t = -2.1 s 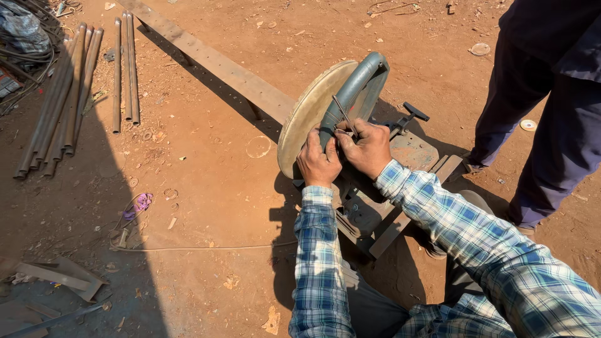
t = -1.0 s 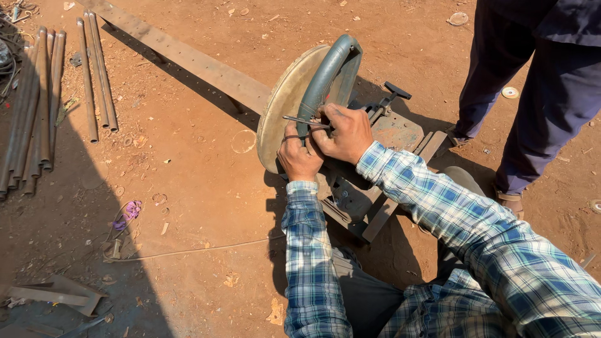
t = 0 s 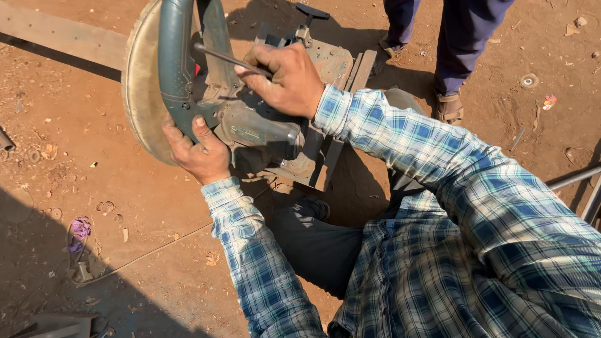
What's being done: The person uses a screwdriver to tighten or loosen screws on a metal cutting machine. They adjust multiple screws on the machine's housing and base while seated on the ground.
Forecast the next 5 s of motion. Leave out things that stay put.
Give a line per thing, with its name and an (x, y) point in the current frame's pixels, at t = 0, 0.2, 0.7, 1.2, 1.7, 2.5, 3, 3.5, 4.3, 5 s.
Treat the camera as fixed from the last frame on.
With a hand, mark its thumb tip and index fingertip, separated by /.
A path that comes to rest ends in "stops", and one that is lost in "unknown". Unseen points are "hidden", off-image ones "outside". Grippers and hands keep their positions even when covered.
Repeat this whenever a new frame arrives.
green-handled screwdriver: (252, 69) (332, 35) (317, 83) (309, 86) (310, 86) (334, 52) (225, 111) (222, 123) (218, 125) (219, 127)
left hand: (198, 117)/(177, 112) (191, 117)/(172, 118) (196, 128)/(179, 132) (200, 133)/(165, 127) (202, 125)/(165, 120) (224, 123)/(202, 119) (219, 124)/(195, 122) (222, 120)/(201, 124) (222, 119)/(200, 121) (221, 119)/(197, 116)
right hand: (250, 76)/(262, 76) (321, 41)/(329, 48) (331, 93)/(323, 82) (320, 89)/(320, 87) (324, 94)/(325, 90) (325, 67)/(324, 68) (237, 119)/(228, 110) (242, 119)/(230, 114) (234, 123)/(240, 109) (239, 125)/(238, 110)

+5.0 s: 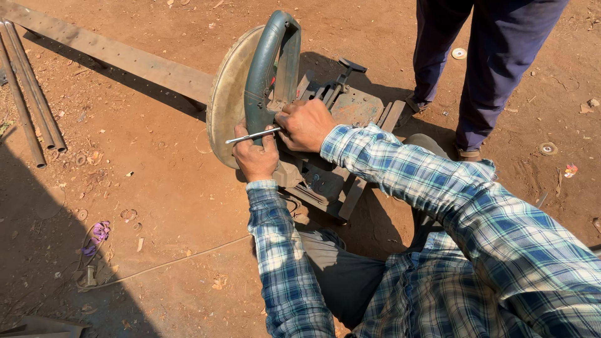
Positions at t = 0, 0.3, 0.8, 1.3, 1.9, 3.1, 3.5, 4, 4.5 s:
green-handled screwdriver: (267, 132) (268, 137) (270, 138) (268, 139) (267, 139) (360, 117) (353, 121) (394, 127) (308, 237)
left hand: (271, 125)/(253, 120) (271, 127)/(253, 120) (272, 126)/(253, 118) (272, 127)/(252, 119) (272, 128)/(251, 120) (258, 160)/(233, 152) (253, 157)/(260, 156) (261, 176)/(255, 167) (311, 235)/(313, 227)
right hand: (283, 134)/(285, 121) (283, 135)/(283, 118) (284, 135)/(283, 118) (283, 136)/(284, 120) (283, 134)/(285, 121) (367, 125)/(362, 116) (362, 126)/(360, 122) (382, 133)/(385, 132) (321, 240)/(314, 232)

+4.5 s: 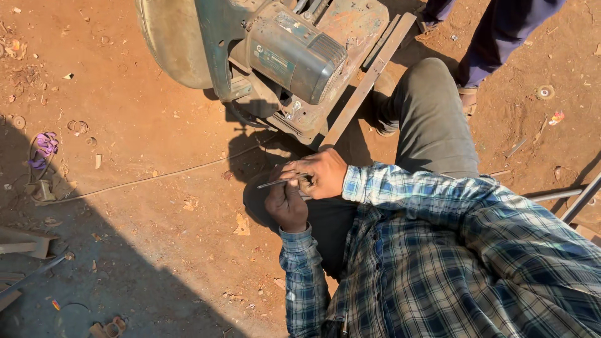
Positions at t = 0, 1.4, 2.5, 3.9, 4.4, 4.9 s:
green-handled screwdriver: (286, 179) (245, 204) (245, 203) (247, 202) (249, 206) (246, 212)
left hand: (291, 178)/(293, 169) (230, 200)/(236, 191) (232, 199)/(236, 190) (232, 199)/(240, 192) (233, 203)/(238, 193) (235, 208)/(238, 198)
right hand: (302, 183)/(293, 174) (222, 60)/(222, 47) (214, 55)/(239, 59) (220, 52)/(239, 54) (219, 69)/(227, 58) (272, 175)/(262, 159)

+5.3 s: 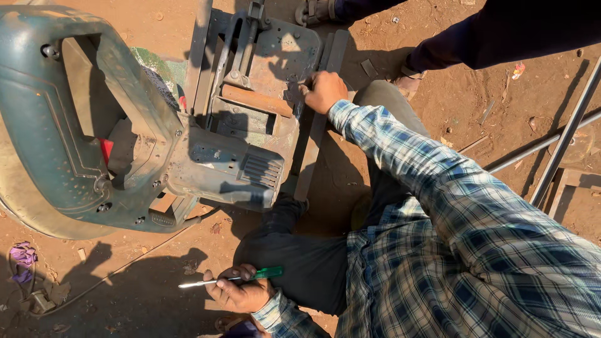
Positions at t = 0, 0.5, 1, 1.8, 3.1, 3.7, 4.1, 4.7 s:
green-handled screwdriver: (232, 279) (233, 265) (223, 273) (220, 284) (221, 281) stops
left hand: (225, 278)/(208, 272) (219, 270)/(214, 257) (210, 275)/(203, 261) (204, 285)/(199, 272) (205, 282)/(201, 268) stops
right hand: (302, 90)/(308, 86) (290, 89)/(299, 86) (296, 90)/(304, 84) (183, 209)/(185, 204) (177, 195)/(193, 195) (176, 205)/(194, 202) (180, 207)/(193, 203) (182, 201)/(189, 198)

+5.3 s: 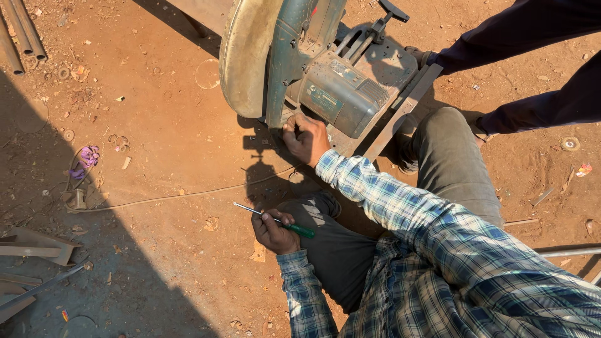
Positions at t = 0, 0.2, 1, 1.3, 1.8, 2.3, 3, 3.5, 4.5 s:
green-handled screwdriver: (274, 220) (273, 218) (274, 220) (276, 215) (335, 177) (345, 173) (330, 161) stops
left hand: (261, 215)/(261, 203) (261, 215)/(260, 203) (263, 215)/(261, 203) (266, 209)/(267, 200) (301, 174)/(303, 158) (273, 177)/(288, 177) (301, 143)/(292, 131) stops
right hand: (286, 124)/(291, 130) (286, 120)/(287, 136) (289, 130)/(296, 131) (286, 137)/(287, 150) (359, 190)/(355, 178) (370, 182)/(366, 171) (366, 187)/(363, 169) (366, 188)/(364, 171) (362, 202)/(365, 184)

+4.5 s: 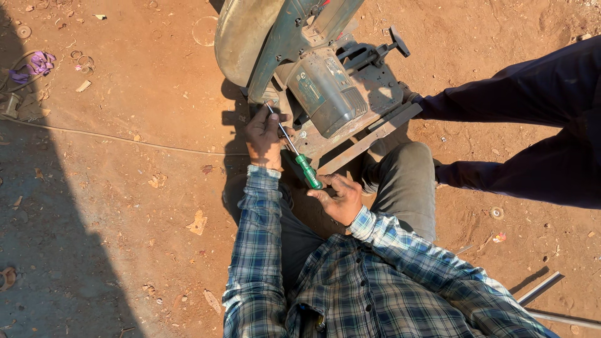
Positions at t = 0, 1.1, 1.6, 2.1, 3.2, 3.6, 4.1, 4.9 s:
green-handled screwdriver: (294, 148) (296, 145) (294, 143) (289, 141) (290, 137) (290, 142) (294, 147) (290, 142)
left hand: (274, 114)/(273, 100) (302, 156)/(308, 147) (307, 154)/(301, 142) (309, 152)/(290, 141) (262, 104)/(253, 81) (263, 101)/(255, 83) stops
right hand: (310, 194)/(319, 178) (325, 164)/(310, 177) (307, 174)/(313, 170) (299, 175)/(310, 163) (300, 157)/(301, 157) (293, 153)/(288, 159) (301, 152)/(297, 156) (296, 156)/(307, 147)

